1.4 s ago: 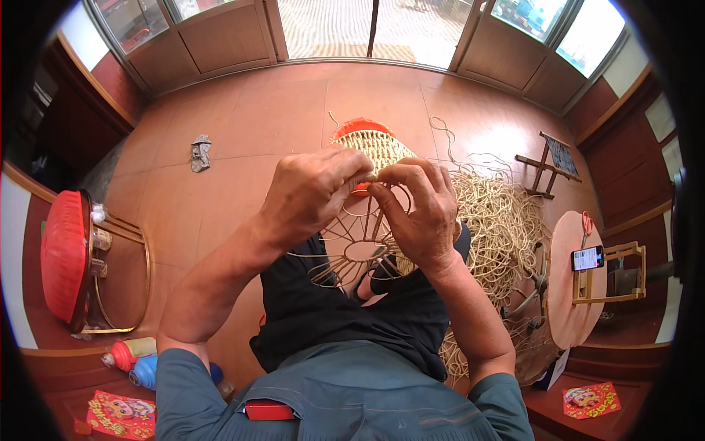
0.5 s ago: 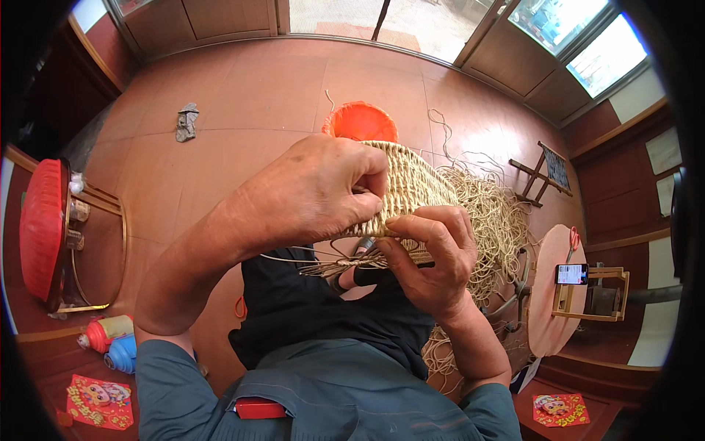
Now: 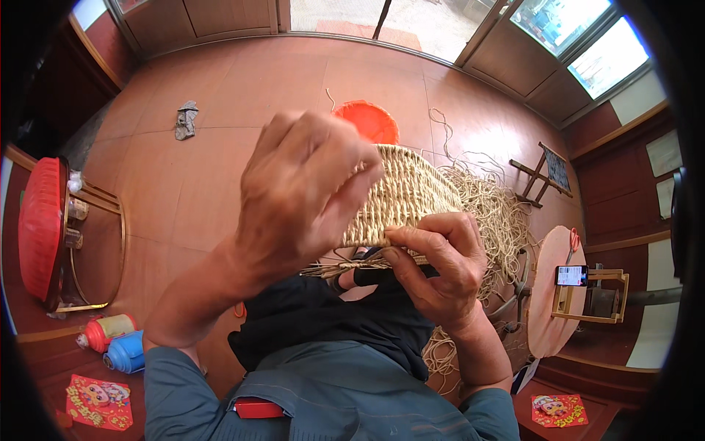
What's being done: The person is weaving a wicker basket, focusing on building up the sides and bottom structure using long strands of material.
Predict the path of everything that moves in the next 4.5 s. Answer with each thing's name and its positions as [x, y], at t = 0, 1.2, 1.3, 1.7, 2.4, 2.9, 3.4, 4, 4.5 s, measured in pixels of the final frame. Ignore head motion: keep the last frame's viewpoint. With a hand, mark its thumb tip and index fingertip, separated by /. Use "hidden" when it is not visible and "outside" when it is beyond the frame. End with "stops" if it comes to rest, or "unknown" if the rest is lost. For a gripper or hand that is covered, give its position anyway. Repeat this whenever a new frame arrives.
partly woven wicker basket with wire frame: [383, 207] [394, 206] [393, 206] [392, 206] [377, 209] [364, 204] [399, 212] [406, 209] [401, 198]
straw weaving strand: hidden hidden hidden hidden [344, 147] [307, 166] hidden hidden hidden
left hand: [371, 174]/[370, 164] [363, 250]/[384, 228] [362, 250]/[383, 228] [363, 244]/[381, 217] [383, 224]/[404, 206] [352, 270]/[360, 241] [336, 218]/[339, 184] [322, 185]/[352, 168] [363, 220]/[355, 184]
right hand: [390, 249]/[395, 231] [389, 250]/[395, 239] [389, 250]/[395, 239] [388, 248]/[393, 234] [387, 256]/[390, 239] [387, 234]/[394, 213] [368, 192]/[374, 170] [365, 194]/[376, 183] [371, 182]/[384, 172]

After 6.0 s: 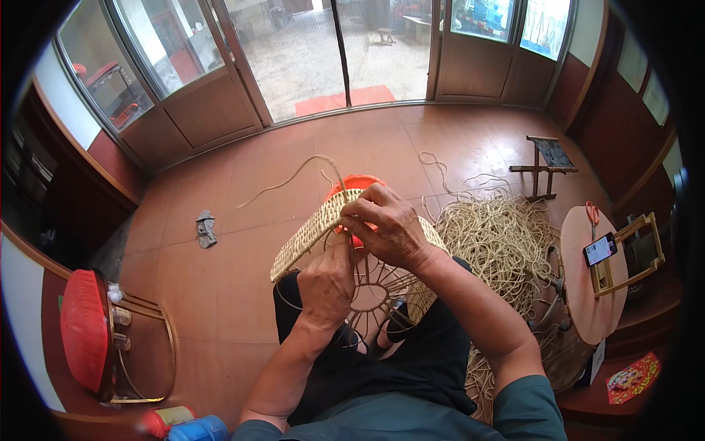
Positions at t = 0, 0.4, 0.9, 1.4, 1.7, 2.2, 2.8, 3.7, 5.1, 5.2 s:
straw weaving strand: [314, 158] [346, 180] [328, 165] [330, 191] [336, 201] [346, 228] [361, 363] [285, 234] [318, 297] [305, 291]
left hand: [350, 249]/[345, 232] [345, 259]/[342, 237] [343, 268]/[347, 253] [348, 279]/[349, 275] [350, 284]/[349, 275] [350, 279]/[349, 274] [364, 301]/[376, 304] [266, 241]/[298, 245] [302, 298]/[315, 324] [283, 292]/[301, 320]
right hand: [347, 223]/[350, 213] [342, 224]/[347, 218] [374, 265]/[366, 256] [355, 313]/[357, 282] [355, 300]/[353, 271] [364, 308]/[363, 306] [395, 341]/[389, 330] [360, 273]/[365, 267] stops

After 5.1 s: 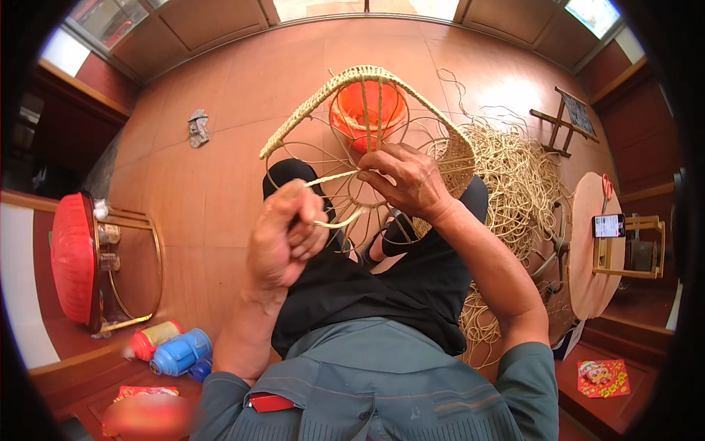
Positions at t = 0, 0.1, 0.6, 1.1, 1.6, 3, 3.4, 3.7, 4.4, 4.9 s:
partly woven wicker basket with wire frame: [369, 154] [370, 152] [383, 163] [399, 167] [384, 170] [380, 171] stops
straw weaving strand: [314, 183] [299, 173] [285, 130] [371, 145] [369, 153] [404, 200] [375, 195] [306, 168] [324, 125] [333, 126]
left hand: [294, 183]/[307, 218] [271, 172]/[290, 210] [258, 105]/[278, 156] [342, 131]/[359, 146] [383, 196]/[380, 188] [361, 193]/[374, 185] [371, 191]/[376, 215] [278, 163]/[295, 195] [358, 155]/[357, 135] [361, 149]/[363, 145]
right hand: [365, 173]/[368, 163] [365, 169]/[371, 161] [375, 157]/[381, 151] [370, 173]/[374, 168] [369, 182]/[371, 175] [378, 177]/[380, 170] [385, 179]/[381, 172] [370, 182]/[378, 175] [368, 173]/[381, 178] [368, 175]/[380, 178]

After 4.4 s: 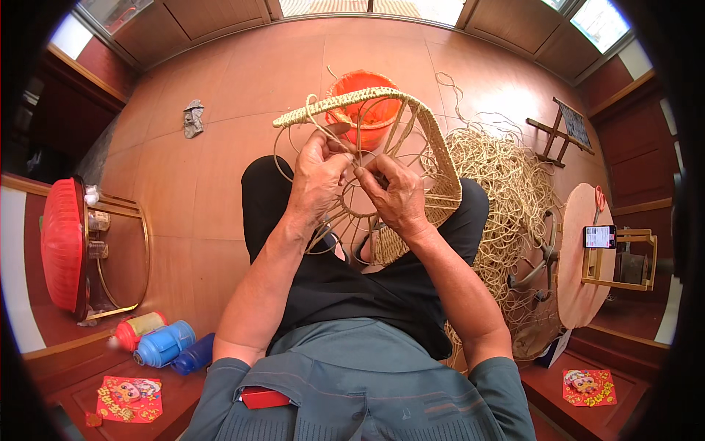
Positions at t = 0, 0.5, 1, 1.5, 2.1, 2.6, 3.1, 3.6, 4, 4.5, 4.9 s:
straw weaving strand: [317, 121] [326, 122] [319, 108] [368, 132] [355, 156] [344, 178] [317, 160] [346, 147] [295, 115] [358, 164] [363, 169]
left hand: [349, 152]/[349, 133] [352, 146]/[354, 143] [346, 148]/[335, 166] [346, 179]/[340, 183] [353, 187]/[344, 180] [339, 180]/[332, 180] [300, 155]/[303, 173] [326, 131]/[321, 147] [225, 97]/[247, 110] [352, 172]/[364, 152] [353, 170]/[364, 157]
right hand: [358, 171]/[371, 176] [358, 173]/[370, 177] [358, 172]/[368, 174] [360, 177]/[361, 168] [359, 175]/[359, 172] [348, 178]/[354, 171] [343, 174]/[358, 167] [357, 163]/[363, 169] [367, 166]/[367, 172] [366, 165]/[366, 176] [365, 167]/[366, 178]

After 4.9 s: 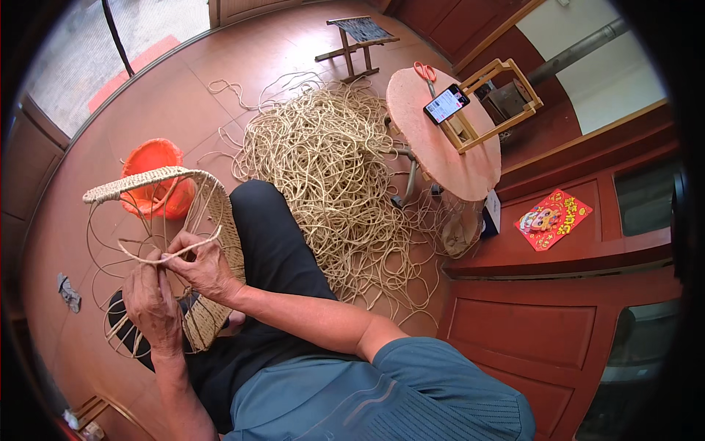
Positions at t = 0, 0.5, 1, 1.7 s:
left hand: [157, 268]/[153, 252] [155, 268]/[153, 260] [155, 272]/[153, 266] [154, 280]/[153, 273]
right hand: [162, 257]/[174, 260] [185, 264]/[180, 246] [390, 153]/[390, 147] [438, 142]/[449, 132]

